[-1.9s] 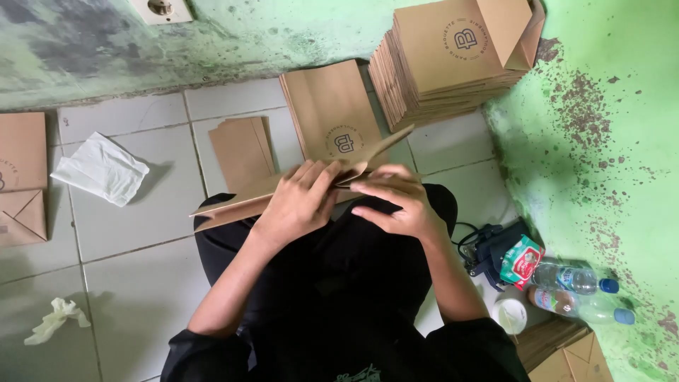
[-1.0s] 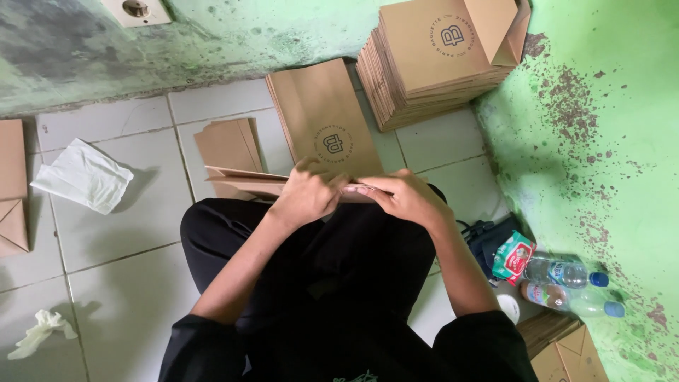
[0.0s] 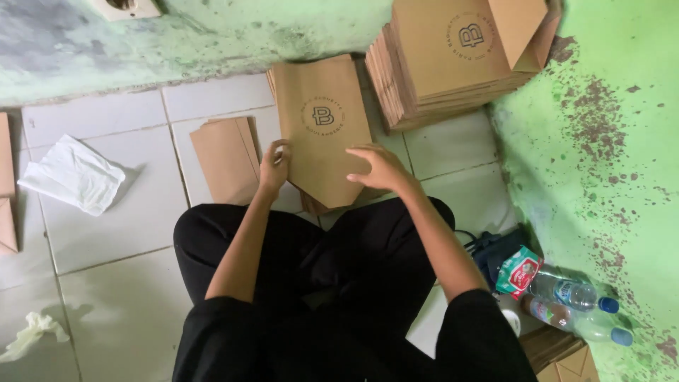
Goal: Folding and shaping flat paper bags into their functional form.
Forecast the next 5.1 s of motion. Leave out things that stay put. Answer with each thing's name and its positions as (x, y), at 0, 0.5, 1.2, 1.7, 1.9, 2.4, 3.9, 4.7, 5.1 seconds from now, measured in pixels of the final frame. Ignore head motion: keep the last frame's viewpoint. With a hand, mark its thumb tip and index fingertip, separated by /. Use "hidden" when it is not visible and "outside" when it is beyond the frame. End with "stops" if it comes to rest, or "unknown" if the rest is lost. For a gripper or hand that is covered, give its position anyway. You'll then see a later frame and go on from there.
left hand: (286, 150)/(288, 143) (293, 188)/(295, 153) (287, 184)/(304, 161) (284, 159)/(281, 149) (290, 152)/(276, 148) (289, 141)/(285, 144) (324, 144)/(316, 140) (304, 140)/(305, 131) (308, 141)/(306, 136)
right hand: (351, 177)/(347, 150) (370, 164)/(346, 155) (374, 163)/(346, 151) (362, 139)/(370, 144) (362, 135)/(369, 143) (360, 125)/(371, 109) (335, 132)/(338, 107) (353, 123)/(352, 122) (355, 128)/(352, 122)

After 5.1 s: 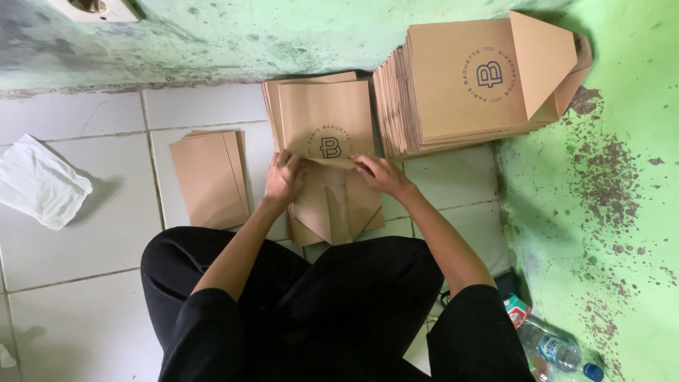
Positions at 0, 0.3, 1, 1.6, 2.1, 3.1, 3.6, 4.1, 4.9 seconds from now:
left hand: (304, 167)/(303, 161) (294, 167)/(295, 159) (289, 172)/(295, 159) (300, 184)/(305, 169) (296, 190)/(307, 180) (322, 200)/(319, 185) (303, 244)/(309, 203) (308, 222)/(302, 209) (303, 219)/(299, 209)
right hand: (355, 164)/(354, 156) (353, 152)/(355, 143) (350, 151)/(355, 143) (345, 185)/(351, 178) (323, 197)/(318, 174) (340, 208)/(345, 176) (349, 240)/(329, 208) (349, 235)/(346, 214) (363, 211)/(358, 210)

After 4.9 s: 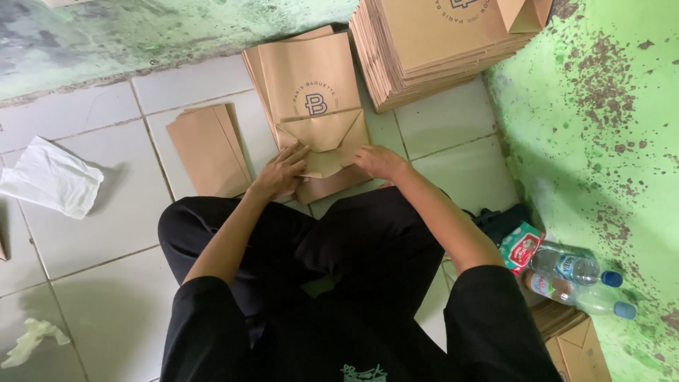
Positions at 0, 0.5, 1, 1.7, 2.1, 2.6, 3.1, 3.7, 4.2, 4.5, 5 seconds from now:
brown paper bag with logo: (313, 108) (315, 101) (315, 97) (307, 100) (308, 97) (316, 113) (316, 109) (309, 112) (294, 121) stops
left hand: (309, 177)/(303, 167) (310, 160)/(317, 138) (325, 165)/(318, 147) (277, 167)/(297, 155) (282, 154)/(287, 149) (310, 181)/(307, 135) (314, 148)/(321, 125) (276, 148)/(286, 134) (216, 168)/(191, 154) (212, 168)/(194, 160) (202, 175)/(187, 158)
right hand: (366, 161)/(361, 161) (353, 145)/(348, 129) (334, 151)/(343, 142) (356, 158)/(351, 144) (367, 151)/(355, 143) (343, 163)/(345, 109) (347, 140)/(326, 103) (363, 147)/(354, 120) (255, 186)/(253, 166) (232, 175)/(241, 161) (228, 161)/(236, 159)

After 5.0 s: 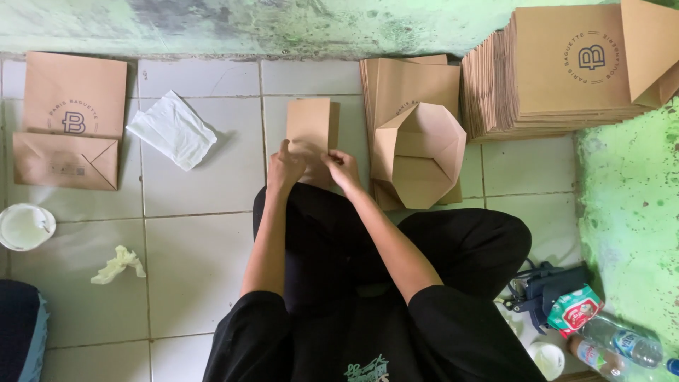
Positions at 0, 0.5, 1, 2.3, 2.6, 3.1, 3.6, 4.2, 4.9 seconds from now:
rectangular brown cardboard insert: (308, 138) (373, 120) (400, 163) (426, 159) (425, 155) (444, 152) stops
left hand: (299, 161)/(287, 143) (317, 149)/(316, 146) (351, 163)/(348, 158) (393, 181)/(408, 157) (392, 175)/(408, 157) (395, 145)/(405, 140) (375, 146)/(381, 129) (373, 144)/(375, 134) (364, 146)/(370, 137)
right hand: (320, 154)/(325, 153) (358, 151)/(368, 157) (457, 147)/(460, 141) (438, 139)/(444, 138) (438, 140)/(445, 137) (427, 162)/(426, 146) (434, 147)/(438, 114) (429, 146)/(428, 134) (426, 142)/(431, 130)

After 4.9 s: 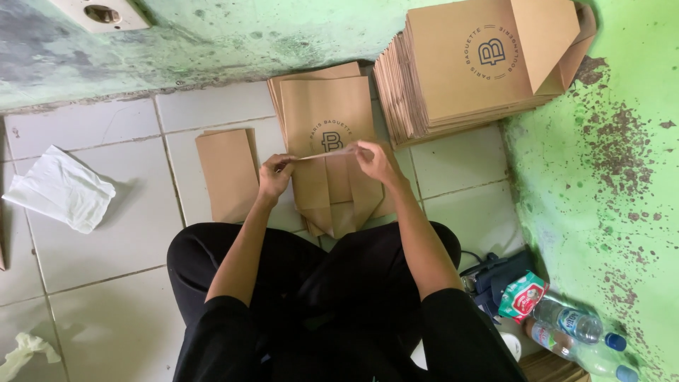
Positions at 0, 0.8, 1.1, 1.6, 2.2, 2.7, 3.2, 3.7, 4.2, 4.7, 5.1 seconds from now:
brown paper bag with logo: (330, 153) (338, 155) (336, 154) (337, 141) (335, 140) (333, 138) (336, 133) (335, 140) (337, 134) stops
left hand: (291, 166)/(296, 156) (304, 167)/(296, 159) (298, 161)/(288, 156) (299, 145)/(303, 146) (333, 176)/(333, 171) (337, 185)/(334, 163) (334, 212)/(338, 170) (316, 207)/(322, 185) (320, 187)/(325, 165) (333, 187)/(323, 167) (330, 191)/(325, 167)
right hand: (353, 154)/(355, 140) (319, 164)/(317, 161) (324, 159)/(321, 153) (374, 139)/(367, 135) (359, 177)/(351, 167) (351, 189)/(345, 171) (367, 195)/(352, 193) (368, 207)/(362, 187) (367, 178)/(362, 165) (345, 190)/(356, 171) (350, 186)/(354, 170)

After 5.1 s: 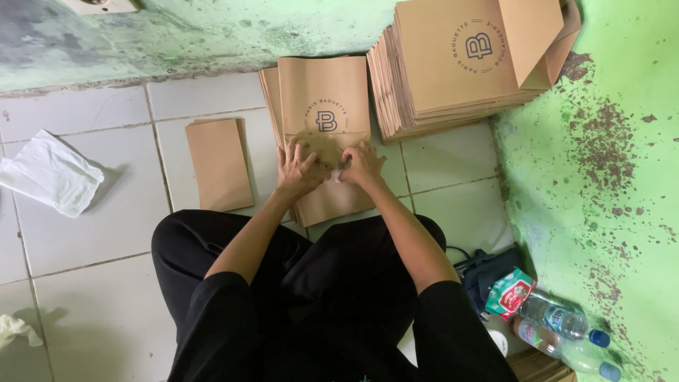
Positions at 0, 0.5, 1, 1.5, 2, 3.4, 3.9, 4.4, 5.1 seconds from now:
brown paper bag with logo: (326, 122) (326, 120) (327, 119) (331, 117) (327, 106) (407, 170) (423, 144) (501, 28) (457, 42)
left hand: (321, 183)/(316, 159) (291, 181)/(307, 160) (297, 175)/(314, 162) (317, 164)/(325, 152) (331, 165)/(328, 136) (353, 175)/(340, 157) (377, 166)/(363, 149) (469, 134)/(455, 133) (485, 139)/(495, 118)
right hand: (341, 179)/(345, 163) (368, 182)/(368, 169) (363, 174)/(368, 169) (352, 151)/(375, 160) (354, 143)/(377, 134) (471, 196)/(492, 167) (496, 172)/(483, 170) (606, 76)/(582, 65) (522, 57)/(521, 62)

